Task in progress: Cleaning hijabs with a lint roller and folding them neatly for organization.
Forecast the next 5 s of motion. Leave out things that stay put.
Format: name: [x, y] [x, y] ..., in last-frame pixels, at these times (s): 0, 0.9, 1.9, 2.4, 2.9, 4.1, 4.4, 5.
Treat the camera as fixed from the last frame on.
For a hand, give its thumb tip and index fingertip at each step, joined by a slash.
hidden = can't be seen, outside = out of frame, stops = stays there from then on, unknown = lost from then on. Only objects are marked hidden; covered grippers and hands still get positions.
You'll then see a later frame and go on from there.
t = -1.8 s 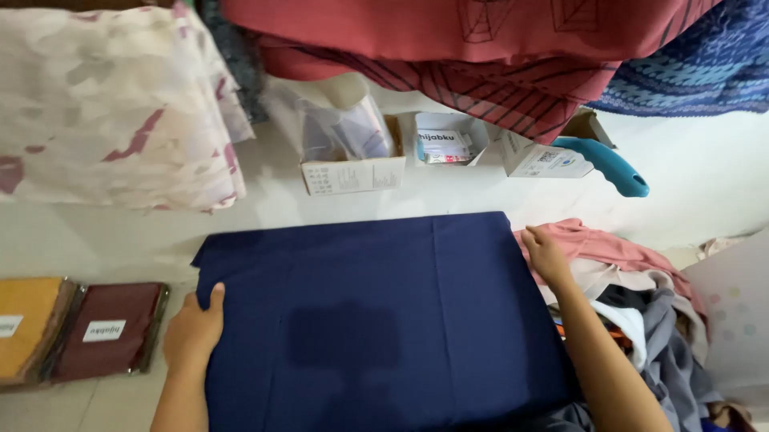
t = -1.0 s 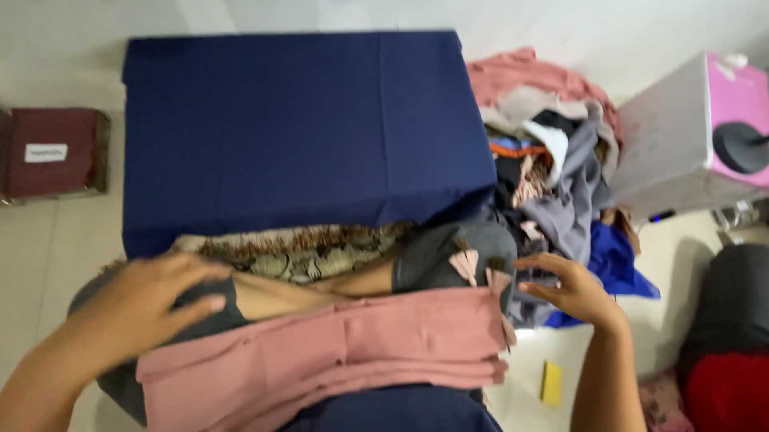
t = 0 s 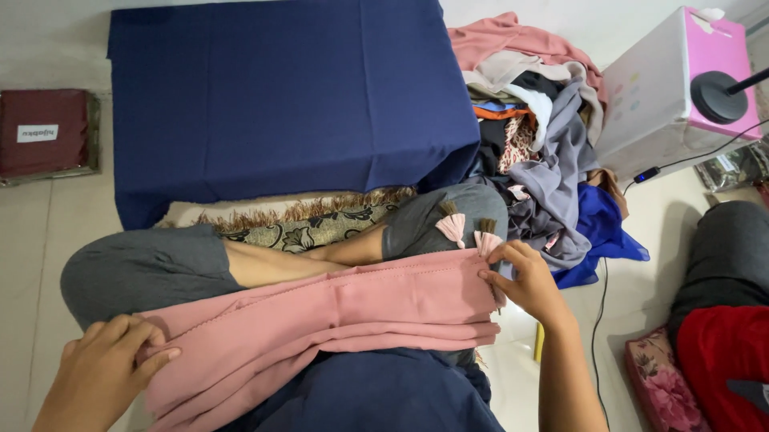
pink hijab with tassels: [324, 318] [327, 315] [320, 312] [310, 315] [322, 322] [286, 131] [291, 133] [276, 96]
left hand: [174, 354]/[154, 356] [151, 355]/[152, 349] [134, 398]/[132, 393] [148, 406]/[143, 404] [130, 376]/[138, 369] [61, 94]/[67, 105] [124, 95]/[118, 98] outside
right hand: [484, 276]/[492, 264] [490, 265]/[492, 261] [481, 272]/[481, 265] [488, 269]/[482, 251] [510, 269]/[505, 266] [509, 92]/[509, 86] [445, 107]/[447, 101] [428, 2]/outside

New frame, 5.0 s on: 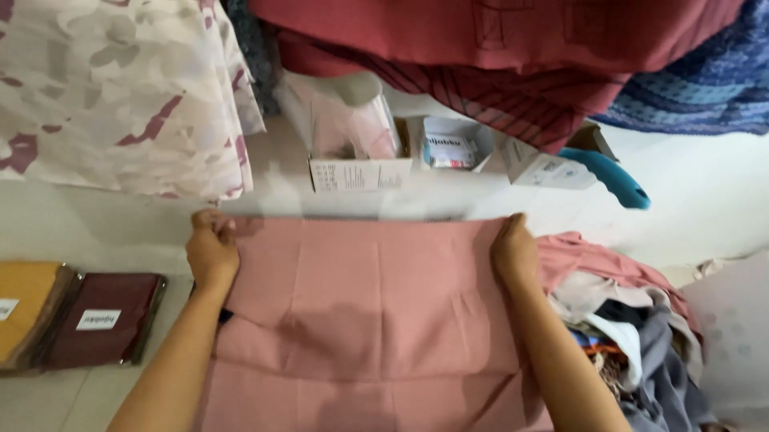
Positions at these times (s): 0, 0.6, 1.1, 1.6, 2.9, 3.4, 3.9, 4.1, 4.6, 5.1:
pink hijab with tassels: [367, 330] [372, 326] [385, 336] [399, 383] [381, 408] [382, 375] [386, 385] stops
teal lint roller: [594, 166] [594, 166] [594, 166] [594, 166] [594, 166] [594, 166] [594, 166] [582, 164] [403, 339] [237, 272]
left hand: [230, 224]/[216, 216] [229, 227]/[219, 235] [233, 385]/[198, 395] [191, 405]/[194, 395] [303, 345]/[289, 314] [285, 343]/[270, 305] [208, 333]/[204, 314] [195, 333]/[195, 319] [194, 327]/[194, 313] [175, 325]/[183, 313]
right hand: [508, 237]/[518, 218] [506, 234]/[513, 225] [545, 387]/[566, 376] [584, 393]/[592, 396] [408, 364]/[408, 323] [519, 325]/[535, 298] [648, 190]/[663, 174] [586, 177]/[599, 159] [462, 325]/[462, 306] [259, 295]/[243, 274]

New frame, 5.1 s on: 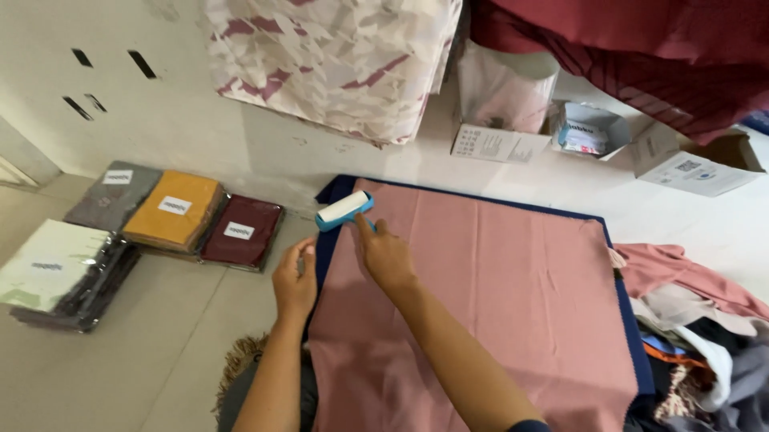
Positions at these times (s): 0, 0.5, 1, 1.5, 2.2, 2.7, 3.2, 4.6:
teal lint roller: [353, 217] [454, 348] [413, 204] [503, 376] [488, 262] [550, 307] [555, 278] [691, 344]
left hand: [310, 246]/[313, 240] [368, 263]/[362, 241] [363, 271]/[352, 244] [363, 275]/[353, 247] [358, 275]/[347, 247] [358, 281]/[348, 252] [352, 277]/[343, 246] [348, 269]/[341, 243]
right hand: [370, 240]/[359, 220] [474, 385]/[469, 357] [421, 228]/[425, 206] [521, 424]/[525, 386] [493, 294]/[500, 267] [551, 348]/[565, 318] [553, 316]/[569, 288] [714, 403]/[732, 371]

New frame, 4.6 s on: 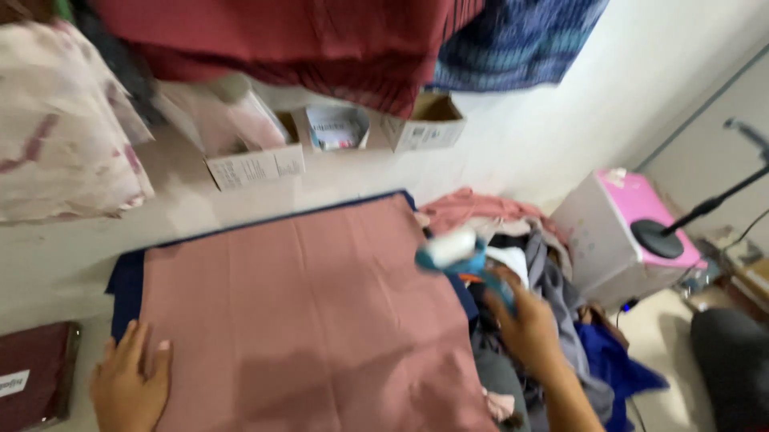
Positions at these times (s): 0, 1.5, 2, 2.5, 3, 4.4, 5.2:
pink hijab with tassels: [310, 348] [336, 365] [339, 374] [339, 373] [340, 371] [304, 308] [307, 323]
teal lint roller: [465, 264] [457, 127] stops
left hand: [166, 351]/[142, 328] outside outside outside outside [131, 245]/[126, 234] [116, 255]/[95, 244]
right hand: [491, 300]/[493, 271] [471, 359]/[472, 351] [482, 347]/[482, 342] [478, 370]/[469, 358] [476, 367]/[471, 350] [412, 180]/[410, 171] [478, 164]/[472, 157]

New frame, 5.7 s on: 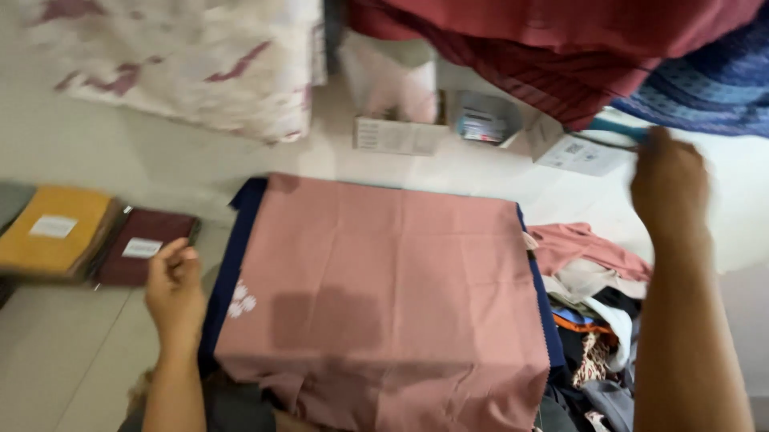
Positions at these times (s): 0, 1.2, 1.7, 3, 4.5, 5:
teal lint roller: [622, 130] [371, 334] [332, 211] [441, 254] [560, 331] [619, 125]
left hand: [192, 261]/[183, 245] [274, 260]/[271, 239] [296, 268]/[285, 242] [295, 277]/[282, 249] [299, 277]/[284, 247] [242, 257]/[245, 244]
right hand: [644, 156]/[650, 149] [383, 359]/[377, 339] [343, 231]/[339, 216] [447, 281]/[454, 261] [594, 366]/[597, 336] [657, 146]/[666, 129]

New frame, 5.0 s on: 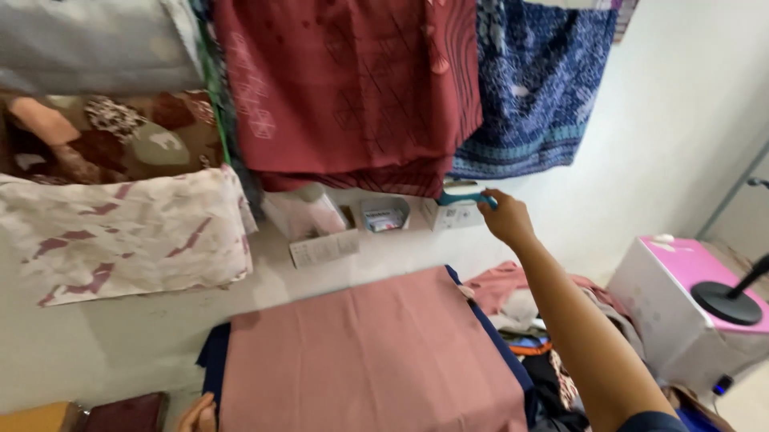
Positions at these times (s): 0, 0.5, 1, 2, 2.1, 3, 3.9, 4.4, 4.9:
pink hijab with tassels: [367, 366] [367, 366] [372, 407] [365, 418] [366, 418] [341, 370] [346, 372] [349, 383] [350, 373]
teal lint roller: [466, 198] [473, 217] stops
left hand: [211, 408]/[212, 395] outside outside outside outside [152, 346]/[158, 343] [168, 352]/[166, 348] [220, 362]/[213, 361] [215, 404]/[200, 416]
right hand: [482, 206]/[485, 194] [518, 367]/[515, 374] [510, 408]/[514, 407] outside outside [504, 278]/[499, 279] [483, 291]/[480, 289] [451, 308]/[453, 304] [514, 215]/[504, 217]

